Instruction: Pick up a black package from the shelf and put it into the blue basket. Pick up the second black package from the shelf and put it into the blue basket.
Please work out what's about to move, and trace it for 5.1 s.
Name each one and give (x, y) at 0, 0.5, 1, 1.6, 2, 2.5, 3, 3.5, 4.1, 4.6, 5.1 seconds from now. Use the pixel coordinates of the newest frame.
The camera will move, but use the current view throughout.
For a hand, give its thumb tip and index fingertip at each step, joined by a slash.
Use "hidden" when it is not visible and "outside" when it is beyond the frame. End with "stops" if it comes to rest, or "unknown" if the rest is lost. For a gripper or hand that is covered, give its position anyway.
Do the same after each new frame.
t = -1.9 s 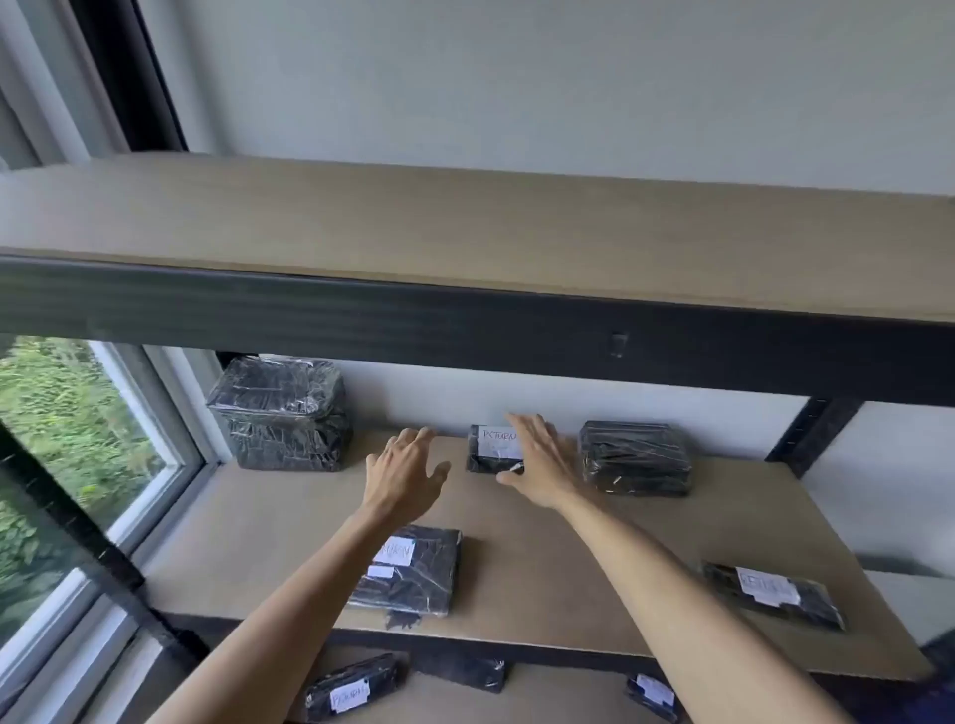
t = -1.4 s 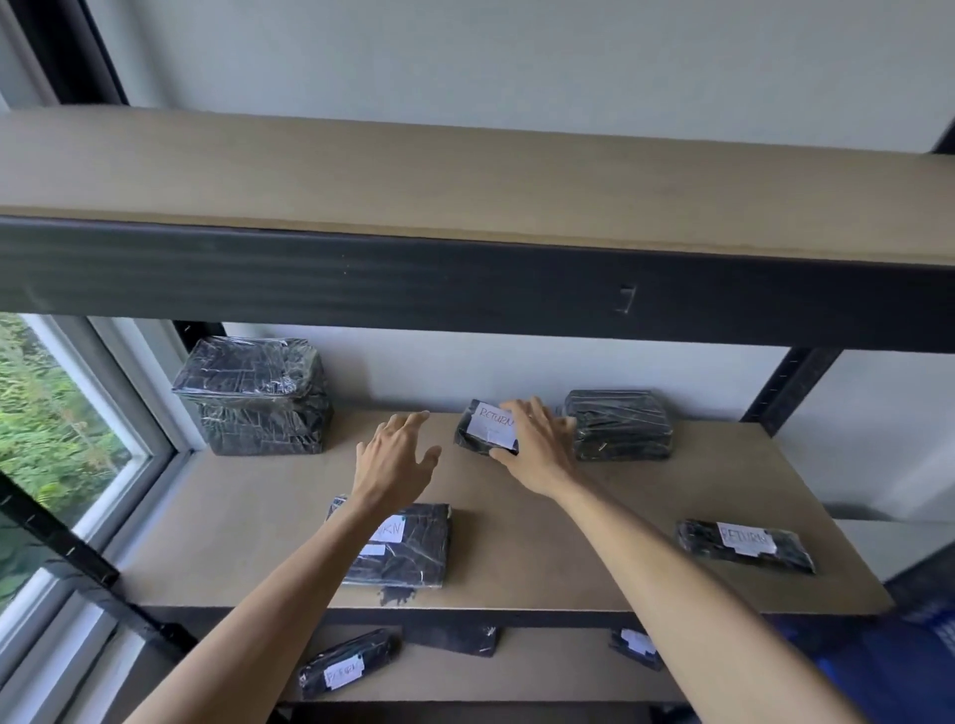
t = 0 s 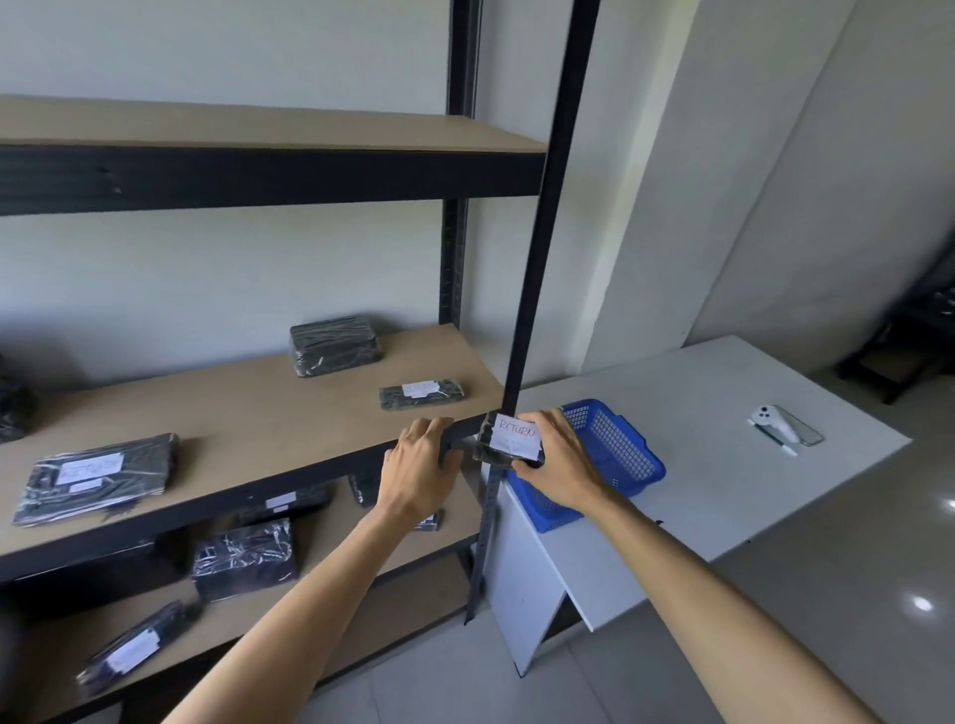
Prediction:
small squarish black package with white label: (512, 439) (565, 444) (566, 452) (517, 451) (516, 449) (527, 445) stops
long narrow black package with white label: (421, 393) (421, 393) (421, 393) (421, 393) (421, 393) (421, 393) (421, 393) (411, 394) (422, 411) (537, 451) (572, 449)
left hand: (456, 450)/(448, 417) (512, 455)/(501, 431) (549, 478)/(524, 458) (544, 494)/(514, 463) (547, 494)/(514, 462) (535, 480)/(505, 464) (455, 449)/(429, 434) (393, 414)/(364, 390) (390, 435)/(370, 416) (500, 471)/(487, 454) (552, 470)/(519, 457)
right hand: (517, 468)/(521, 423) (572, 469)/(571, 433) (577, 468)/(571, 440) (531, 463)/(520, 438) (529, 461)/(525, 437) (541, 444)/(537, 428) (506, 435)/(503, 425) (420, 399)/(414, 365) (431, 421)/(428, 397) (551, 459)/(544, 436) (586, 456)/(580, 435)

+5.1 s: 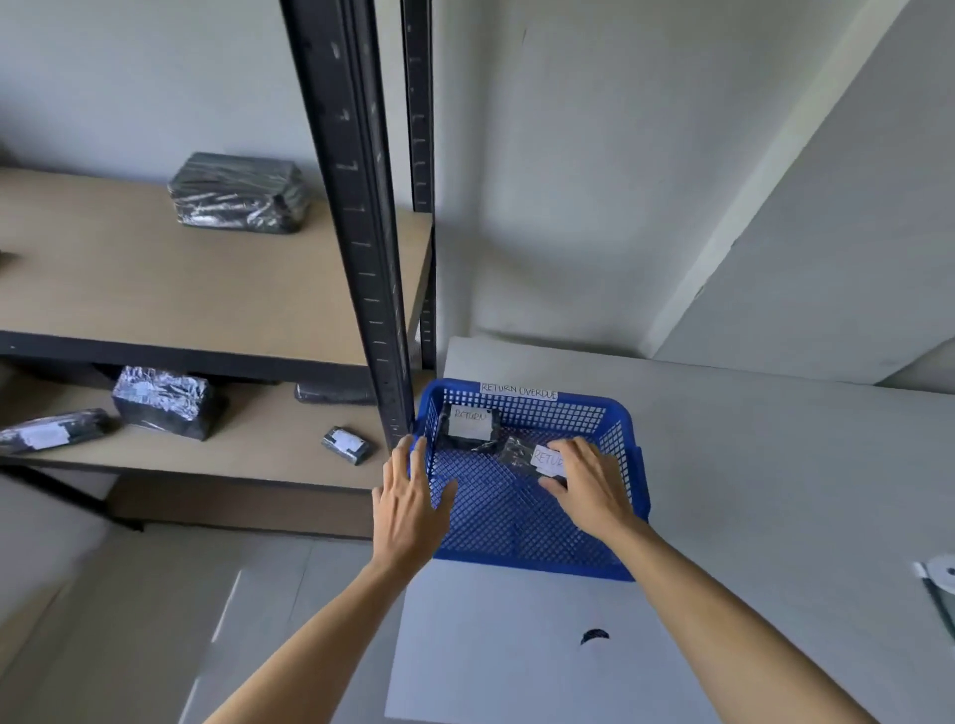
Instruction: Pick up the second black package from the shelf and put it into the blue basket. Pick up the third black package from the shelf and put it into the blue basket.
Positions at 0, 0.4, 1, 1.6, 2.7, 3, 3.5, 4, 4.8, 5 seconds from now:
long narrow black package with white label: (543, 460) (534, 435) (526, 429) (542, 433) stops
wide flat black package with two white labels: outside outside outside outside outside outside outside (50, 319) (415, 490) (481, 469)
left hand: (454, 482)/(420, 441) (461, 494)/(425, 441) (442, 489)/(413, 436) (137, 518)/(116, 460) outside outside outside outside (296, 451)/(314, 421) (365, 460)/(378, 429)
right hand: (542, 483)/(554, 449) (538, 457)/(545, 424) (518, 443)/(532, 422) (250, 470)/(285, 433) outside outside outside outside/(45, 289) (364, 559)/(456, 483) (445, 526)/(522, 455)

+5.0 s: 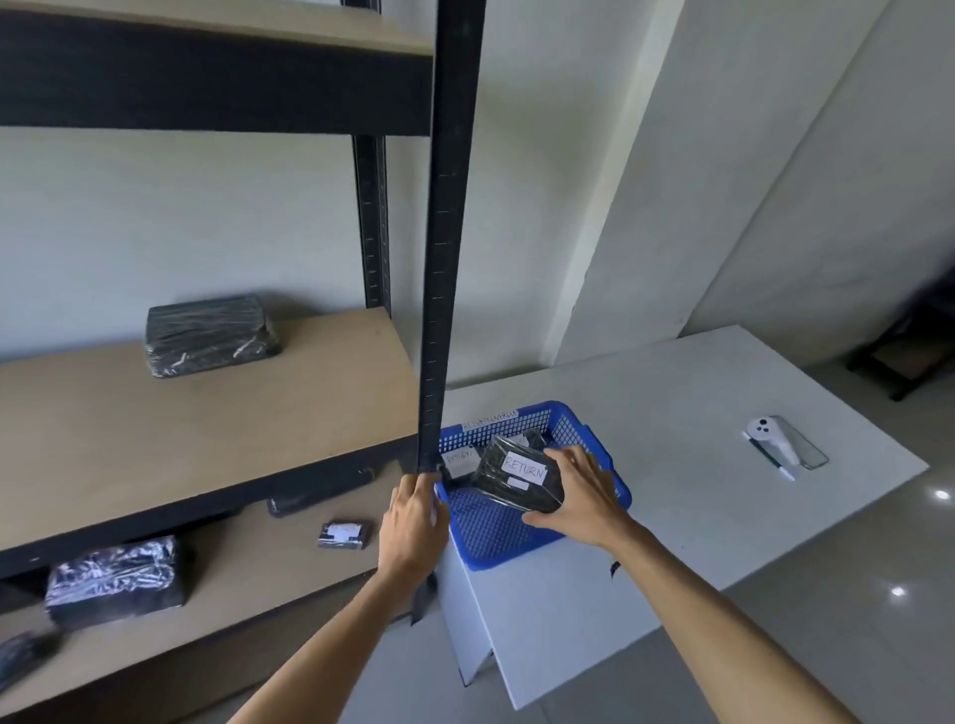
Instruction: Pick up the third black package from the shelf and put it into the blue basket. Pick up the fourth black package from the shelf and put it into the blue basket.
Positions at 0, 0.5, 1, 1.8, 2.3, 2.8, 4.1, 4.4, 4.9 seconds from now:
wide flat black package with two white labels: (519, 475) (507, 495) (484, 503) (491, 501) stops
tiny black package with white label: (343, 534) (343, 534) (343, 534) (343, 534) (343, 534) (343, 534) (327, 557) (433, 550) (549, 456)
left hand: (442, 504)/(438, 479) (472, 514)/(442, 482) (481, 524)/(447, 485) (498, 524)/(444, 488) (425, 549)/(383, 537) (301, 587)/(274, 568) (297, 606)/(265, 578) (375, 582)/(355, 549) (495, 501)/(457, 482)
right hand: (523, 520)/(545, 452) (531, 529)/(519, 459) (503, 537)/(496, 464) (508, 535)/(511, 465) (484, 509)/(477, 483) (355, 576)/(350, 552) (338, 576)/(347, 548) (445, 572)/(450, 543) (557, 473)/(566, 452)

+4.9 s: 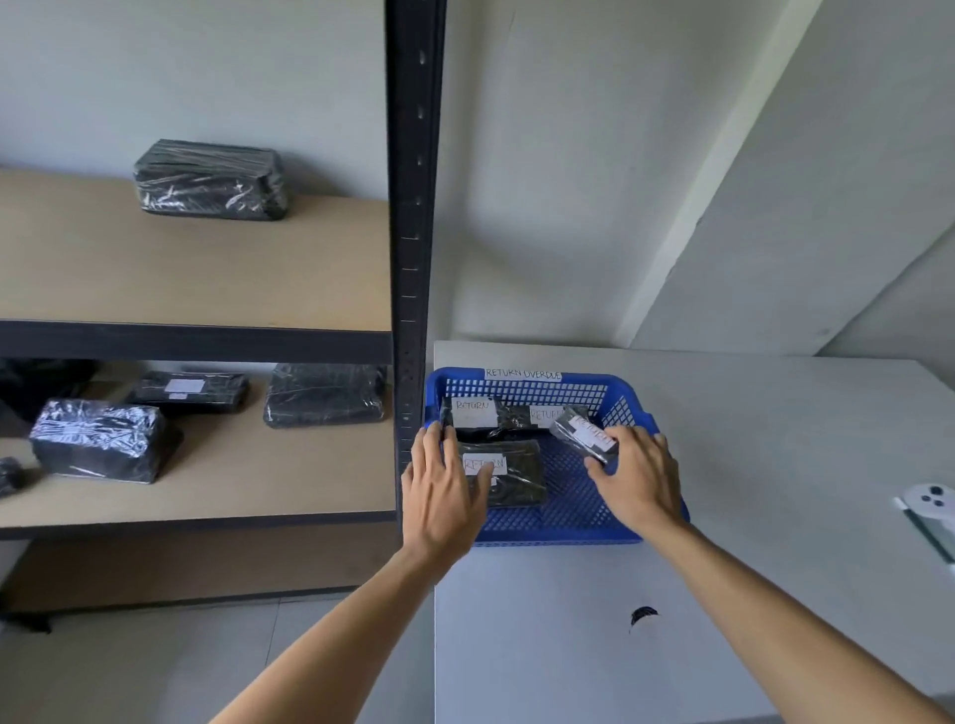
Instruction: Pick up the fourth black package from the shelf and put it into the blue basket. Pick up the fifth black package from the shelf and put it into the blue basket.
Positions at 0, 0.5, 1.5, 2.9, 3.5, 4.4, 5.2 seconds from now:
tiny black package with white label: (585, 436) (566, 449) stops
oblong black package with white label: (9, 476) (9, 476) (9, 476) (9, 476) outside (213, 467) (564, 456)
left hand: (486, 463)/(448, 428) (488, 471)/(441, 425) (446, 489)/(414, 445) outside outside (127, 528)/(107, 484) (449, 478)/(426, 435)
right hand: (590, 460)/(609, 436) (566, 467)/(580, 427) (536, 449)/(548, 428) outside outside (208, 513)/(251, 460) (576, 488)/(589, 449)

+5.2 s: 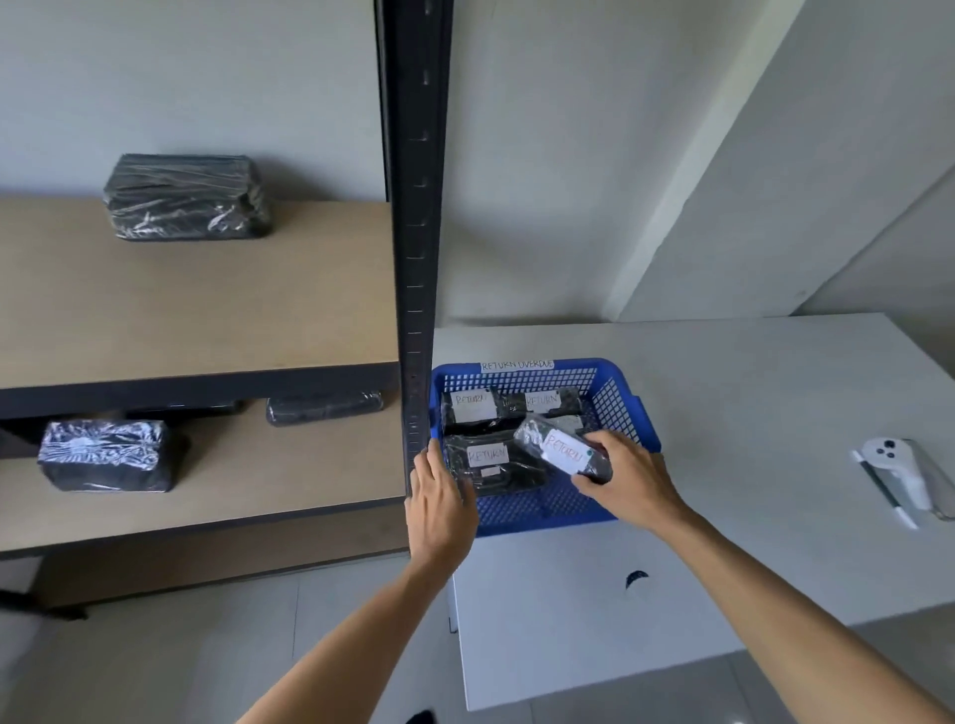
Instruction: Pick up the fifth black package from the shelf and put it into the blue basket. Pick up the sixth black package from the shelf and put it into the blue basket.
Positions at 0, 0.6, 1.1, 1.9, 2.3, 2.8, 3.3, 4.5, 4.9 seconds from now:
oblong black package with white label: (563, 449) (508, 505) stops
left hand: (459, 481)/(433, 441) (452, 483)/(433, 434) (454, 484)/(436, 435) (463, 476)/(438, 432) (356, 515)/(336, 493) (134, 543)/(115, 527) (131, 508)/(72, 502) (113, 502)/(59, 488) (114, 507)/(64, 484)
right hand: (575, 480)/(585, 442) (512, 499)/(511, 479) (510, 474)/(520, 476) (520, 453)/(545, 451) (444, 478)/(452, 475) (241, 496)/(255, 476) (198, 435)/(208, 408) (184, 421)/(225, 385) (179, 460)/(226, 415)

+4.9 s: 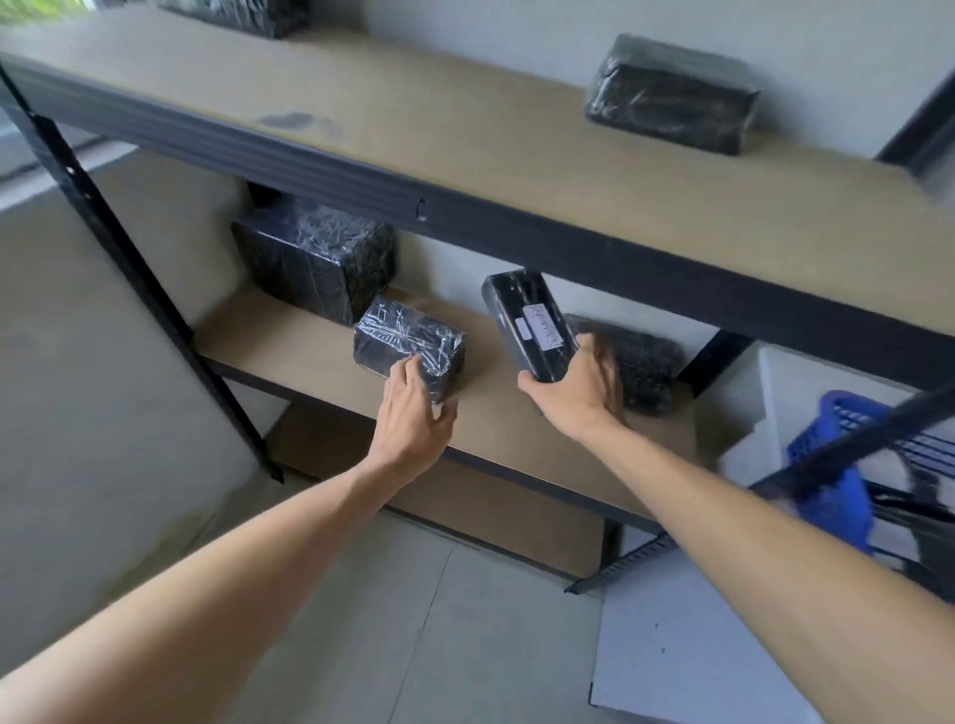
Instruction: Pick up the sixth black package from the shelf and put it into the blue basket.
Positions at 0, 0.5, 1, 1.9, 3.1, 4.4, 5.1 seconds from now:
tiny black package with white label: outside outside outside outside (952, 485) outside (944, 487)
rectangular black package with two white labels: (533, 327) (750, 477) outside outside outside outside outside
left hand: (452, 395)/(418, 351) (661, 539)/(608, 470) outside/(933, 536) (952, 563)/(928, 486) (937, 559)/(926, 474) (938, 562)/(912, 477) (938, 561)/(915, 478)
right hand: (521, 375)/(572, 348) (782, 582)/(832, 503) outside outside outside outside outside/(950, 455)

